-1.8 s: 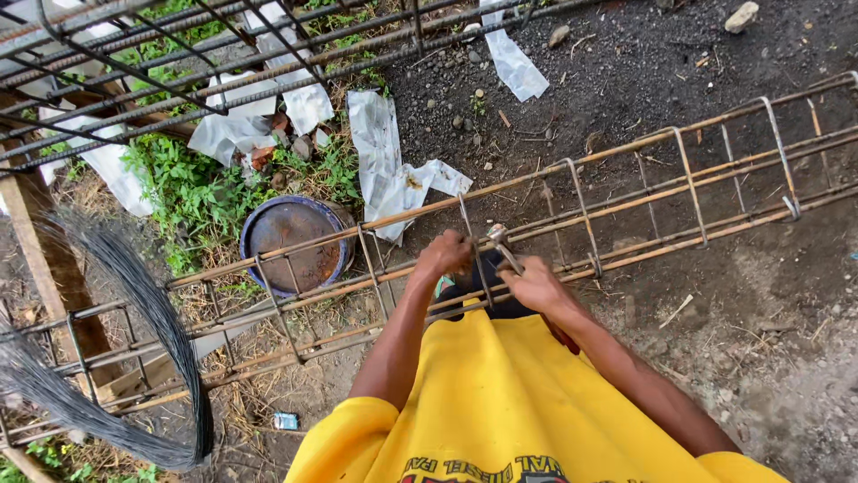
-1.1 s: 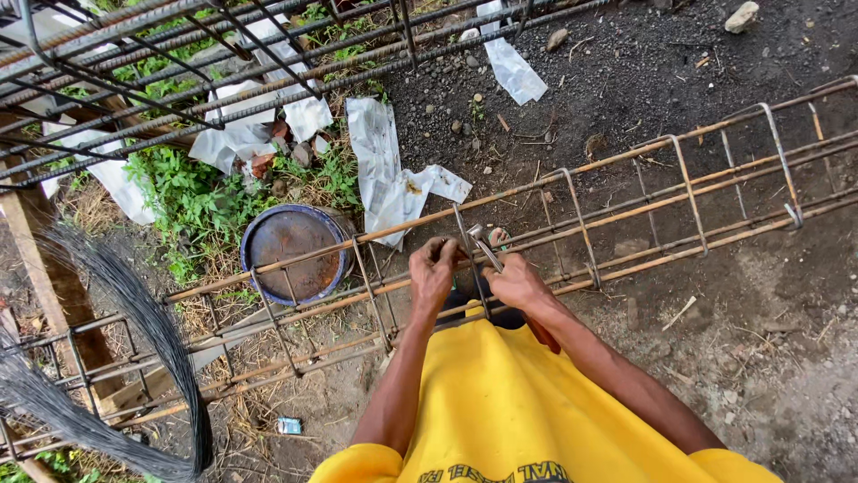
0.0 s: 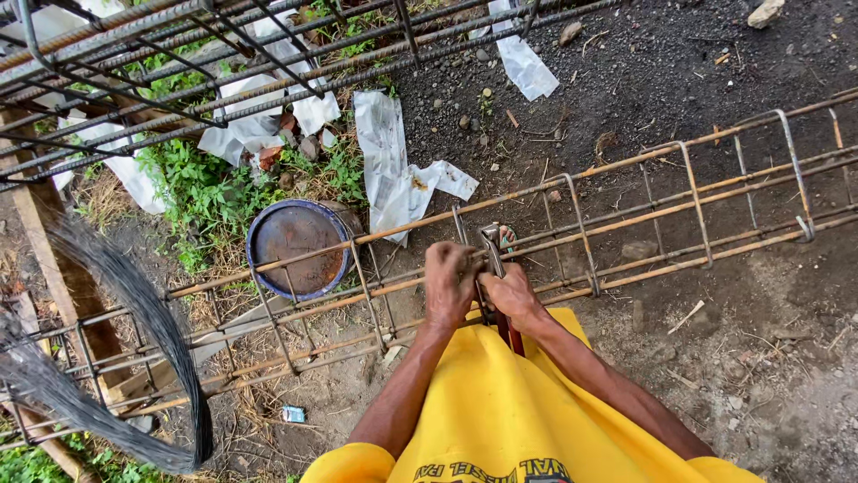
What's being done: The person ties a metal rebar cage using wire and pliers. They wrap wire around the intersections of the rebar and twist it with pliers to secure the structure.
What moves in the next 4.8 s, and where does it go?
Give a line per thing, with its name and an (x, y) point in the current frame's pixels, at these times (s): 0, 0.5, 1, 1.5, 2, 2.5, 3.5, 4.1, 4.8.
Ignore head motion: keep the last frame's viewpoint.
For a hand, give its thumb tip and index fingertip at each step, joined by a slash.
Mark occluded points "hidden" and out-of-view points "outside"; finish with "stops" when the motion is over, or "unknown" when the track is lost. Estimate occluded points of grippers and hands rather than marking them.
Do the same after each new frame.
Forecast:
red-handled pliers: (501, 279) (504, 282) (506, 278) (496, 273) (478, 285) (507, 274) (450, 277) (549, 315) (530, 284)
left hand: (472, 260)/(471, 251) (478, 260)/(462, 251) (478, 259)/(469, 275) (473, 268)/(469, 273) (461, 278)/(459, 259) (459, 284)/(455, 288) (461, 279)/(456, 282) (456, 264)/(462, 266) (452, 279)/(452, 283)
right hand: (490, 281)/(487, 296) (491, 278)/(492, 289) (486, 272)/(489, 281) (484, 271)/(486, 275) (472, 293)/(478, 262) (480, 274)/(487, 282) (450, 286)/(450, 270) (532, 340)/(515, 302) (520, 294)/(514, 304)

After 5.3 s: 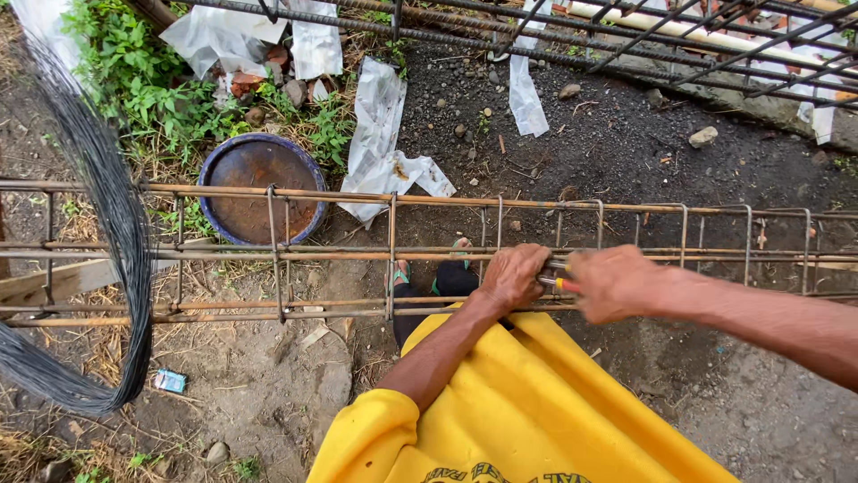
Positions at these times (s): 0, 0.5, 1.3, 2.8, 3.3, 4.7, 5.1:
red-handled pliers: (566, 279) (583, 258) (604, 294) (573, 306) (576, 314) (570, 303) (570, 303)
bundle of tie wire: (114, 398) (114, 398) (114, 398) (114, 398) (114, 398) (93, 389) (139, 391)
left hand: (537, 281)/(545, 262) (578, 289)/(574, 269) (596, 304)/(581, 282) (553, 326)/(565, 298) (472, 293)/(466, 285) (120, 291)/(133, 300) (162, 275)/(162, 284)
right hand: (581, 308)/(587, 283) (614, 275)/(605, 249) (603, 307)/(618, 275) (553, 337)/(562, 330) (556, 339)/(566, 353) (552, 338)/(560, 342) (555, 338)/(562, 344)

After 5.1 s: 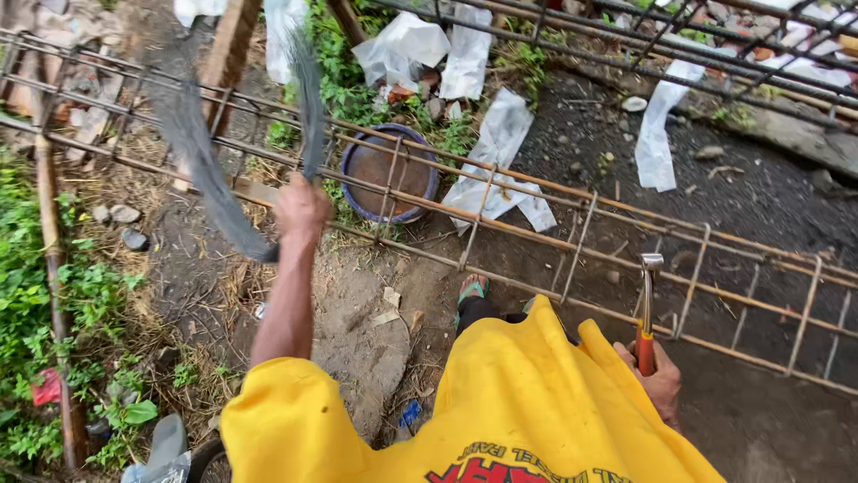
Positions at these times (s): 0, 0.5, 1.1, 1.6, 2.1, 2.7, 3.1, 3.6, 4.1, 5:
red-handled pliers: (648, 317) (623, 291) (643, 286) (568, 255) (515, 257) (446, 238) (429, 236) (428, 232) (432, 232) (530, 266)
bundle of tie wire: (272, 252) (375, 258) (393, 261) (392, 267) (392, 269) (387, 270) (388, 269) (388, 266) (396, 263) (387, 264)
left hand: (313, 181)/(310, 189) (415, 196)/(408, 200) (411, 252)/(400, 242) (405, 287)/(400, 271) (393, 271)/(393, 272) (383, 265)/(383, 266) (386, 263)/(385, 264) (392, 257)/(392, 258) (398, 255)/(402, 258) (404, 254)/(388, 252)
right hand: (621, 347)/(628, 358) (601, 325)/(613, 338) (614, 319)/(622, 324) (545, 289)/(553, 287) (505, 285)/(515, 287) (451, 268)/(450, 267) (405, 250)/(408, 245) (406, 257)/(405, 248) (405, 240)/(408, 242) (488, 276)/(490, 283)

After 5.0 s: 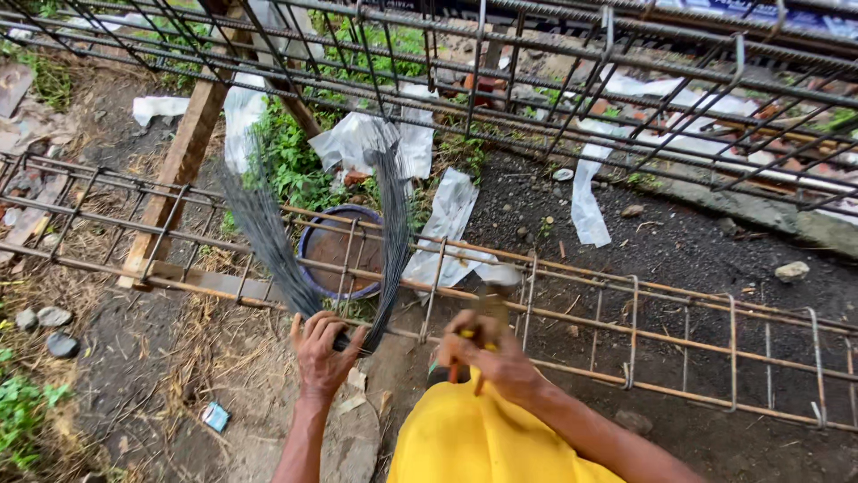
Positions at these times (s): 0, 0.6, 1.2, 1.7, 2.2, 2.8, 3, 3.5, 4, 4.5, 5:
red-handled pliers: (483, 329) (787, 275) (543, 331) (556, 358) (578, 352) (595, 365) (619, 341) (574, 363) (693, 398) (666, 303) (630, 302)
bundle of tie wire: (349, 341) (360, 342) (369, 341) stops
strand of tie wire: hidden hidden (528, 288) (533, 273) (576, 264) (585, 228) (610, 217) (607, 240) (604, 261) (601, 279) (594, 276)
left hand: (365, 329)/(349, 329) (361, 322)/(356, 331) (496, 235)/(518, 232) (502, 163)/(515, 150) (581, 105)/(596, 82) (612, 61)/(641, 46) (620, 96)/(645, 83) (422, 134)/(445, 121) (288, 167)/(294, 157) (576, 179)/(590, 176) (578, 217)/(591, 220)
right hand: (445, 343)/(448, 349) (779, 244)/(766, 265) (543, 329)/(543, 322) (559, 354)/(555, 339) (592, 354)/(585, 334) (592, 362)/(588, 340) (608, 331)/(607, 312) (582, 363)/(557, 354) (693, 410)/(670, 409) (631, 305)/(614, 318) (600, 291)/(597, 294)

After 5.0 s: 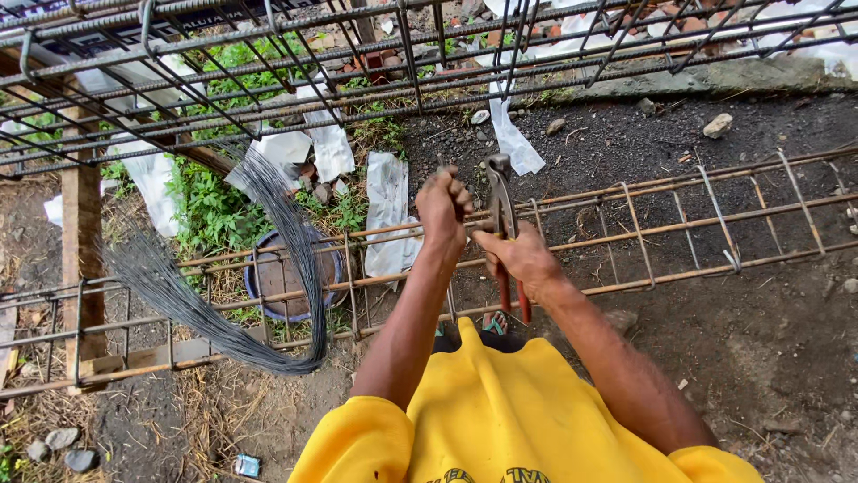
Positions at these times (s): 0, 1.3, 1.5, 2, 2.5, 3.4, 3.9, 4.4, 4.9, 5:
red-handled pliers: (505, 235) (476, 250) (471, 245) (462, 245) (456, 235) (461, 230) stops
strand of tie wire: (472, 223) (447, 227) (445, 225) (438, 222) stops
left hand: (442, 172)/(455, 170) (449, 201)/(446, 209) (444, 197)/(447, 208) (441, 200)/(443, 212) (434, 196)/(439, 208) (423, 229)/(435, 228) (436, 235)/(434, 223) (434, 234)/(431, 227) (429, 231)/(430, 203) (431, 226)/(427, 190)
right hand: (476, 235)/(476, 239) (461, 255)/(460, 262) (453, 239)/(455, 248) (447, 240)/(447, 241) (444, 232)/(442, 239) (442, 226)/(444, 226) stops

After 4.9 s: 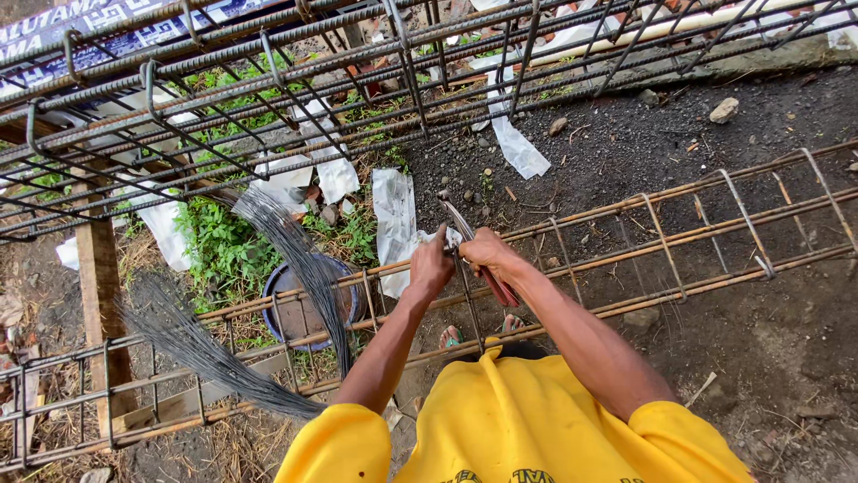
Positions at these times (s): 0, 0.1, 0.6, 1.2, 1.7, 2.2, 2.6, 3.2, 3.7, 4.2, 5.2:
red-handled pliers: (479, 251) (478, 252) (480, 253) (450, 225) (452, 214) (462, 242) (436, 214) (479, 178) (508, 198) (487, 186) (511, 181)
left hand: (447, 261)/(445, 231) (449, 257)/(441, 220) (449, 258)/(448, 236) (461, 257)/(456, 248) (454, 252)/(453, 248) (452, 251)/(451, 246) (455, 251)/(454, 249) (456, 230)/(446, 230) (452, 208)/(451, 215) (460, 208)/(454, 213) (498, 216)/(498, 213)
right hand: (464, 256)/(465, 255) (465, 257)/(466, 256) (461, 256)/(466, 253) (461, 248)/(461, 251) (461, 227)/(468, 227) (472, 262)/(477, 264) (439, 227)/(448, 219) (494, 182)/(475, 176) (525, 202)/(506, 210) (501, 199)/(499, 197) (503, 258)/(467, 209)

